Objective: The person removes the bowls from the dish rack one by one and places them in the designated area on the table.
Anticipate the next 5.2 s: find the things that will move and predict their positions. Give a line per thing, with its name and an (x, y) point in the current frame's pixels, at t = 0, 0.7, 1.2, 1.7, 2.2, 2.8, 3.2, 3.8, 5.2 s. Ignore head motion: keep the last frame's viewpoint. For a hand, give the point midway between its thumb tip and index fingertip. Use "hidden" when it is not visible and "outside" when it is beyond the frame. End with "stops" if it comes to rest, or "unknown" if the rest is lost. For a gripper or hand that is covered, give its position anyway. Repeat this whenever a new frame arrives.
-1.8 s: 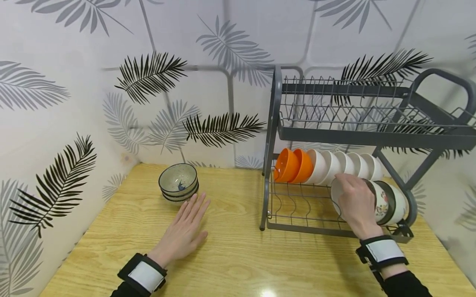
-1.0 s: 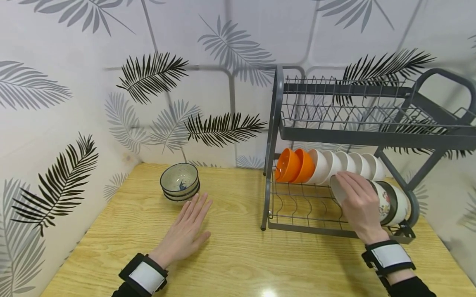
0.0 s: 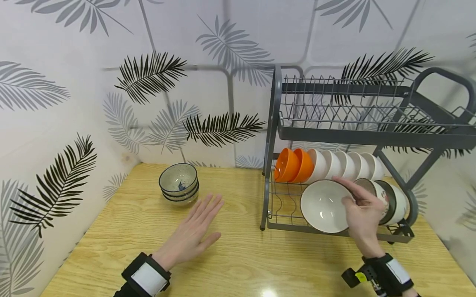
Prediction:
white floral bowl with thin dark rim: (327, 206) (308, 220) (294, 234) (280, 246) (275, 253) (261, 246) (244, 228) (232, 208) (231, 192)
left hand: (223, 212) (242, 221) (260, 237) (272, 261) (264, 269) (251, 262) (238, 245) (232, 222) (235, 203)
right hand: (336, 183) (308, 196) (291, 206) (275, 216) (270, 223) (273, 216) (280, 215) (283, 216) (285, 217)

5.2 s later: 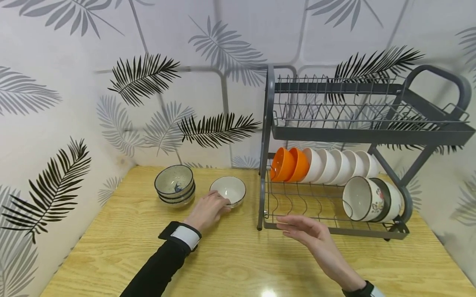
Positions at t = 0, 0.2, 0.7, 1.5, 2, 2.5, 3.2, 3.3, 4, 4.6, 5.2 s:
white floral bowl with thin dark rim: (363, 199) (363, 199) (363, 199) (363, 199) (363, 199) (363, 199) (358, 198) (358, 199) (355, 195) (352, 192) (339, 195)
left hand: (232, 204) (233, 202) (236, 203) (233, 207) (232, 208) (233, 210) (234, 212) (234, 212) (234, 213) (235, 213) (238, 212)
right hand: (281, 216) (282, 216) (295, 209) (331, 191) (343, 186) (348, 185) (348, 180) (348, 180) (345, 180) (351, 175) (345, 176)

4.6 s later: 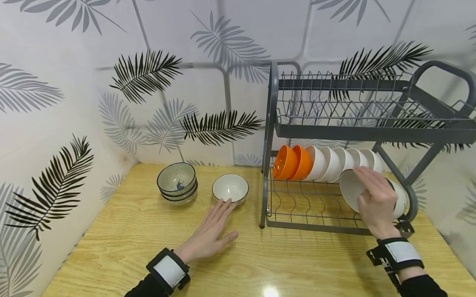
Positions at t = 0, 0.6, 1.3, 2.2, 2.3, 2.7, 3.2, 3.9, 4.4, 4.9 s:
white floral bowl with thin dark rim: (356, 191) (343, 195) (320, 212) (297, 235) (295, 237) (288, 242) (282, 247) (278, 251) (266, 240) (250, 214)
left hand: (237, 211) (241, 210) (256, 214) (279, 244) (280, 247) (280, 258) (275, 267) (272, 272) (263, 260) (252, 234)
right hand: (355, 174) (349, 175) (315, 189) (290, 206) (288, 207) (281, 213) (273, 217) (270, 217) (280, 209) (288, 211)

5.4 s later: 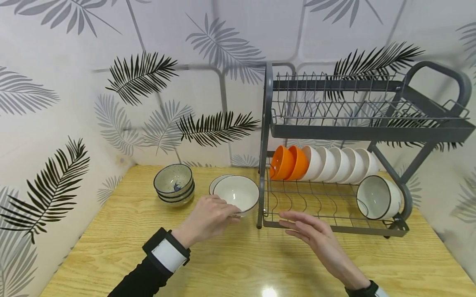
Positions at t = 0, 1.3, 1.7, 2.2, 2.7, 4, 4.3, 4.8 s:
white floral bowl with thin dark rim: (236, 196) (226, 186) stops
left hand: (241, 213) (235, 197) stops
right hand: (286, 211) (290, 212) (303, 208) (328, 197) (347, 187) (364, 183) (365, 181) (362, 178)

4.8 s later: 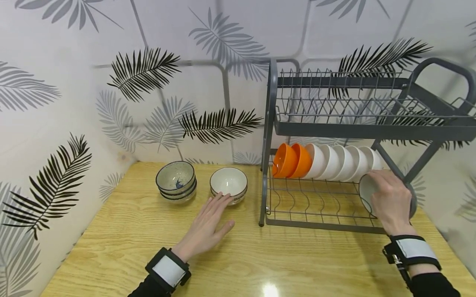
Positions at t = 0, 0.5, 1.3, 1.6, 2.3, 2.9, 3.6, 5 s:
white bowl with thick brown rim: (376, 195) (375, 189) (350, 191) (338, 196) (323, 204) (311, 212) (295, 235) (283, 251)
right hand: (366, 177) (363, 171) (355, 173) (340, 177) (320, 182) (304, 188) (284, 207) (270, 214)

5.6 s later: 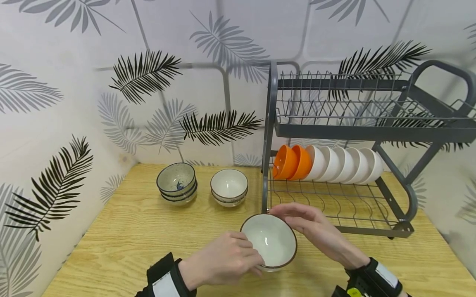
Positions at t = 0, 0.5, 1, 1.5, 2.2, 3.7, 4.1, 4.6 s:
white bowl with thick brown rim: (269, 242) (257, 227) (244, 208) (238, 191) (231, 179) stops
left hand: (261, 261) (252, 247) (243, 227) (238, 208) (236, 192) (246, 202) stops
right hand: (276, 208) (281, 204) (284, 204) (289, 203) (290, 204) (288, 177) (282, 173) (281, 173)

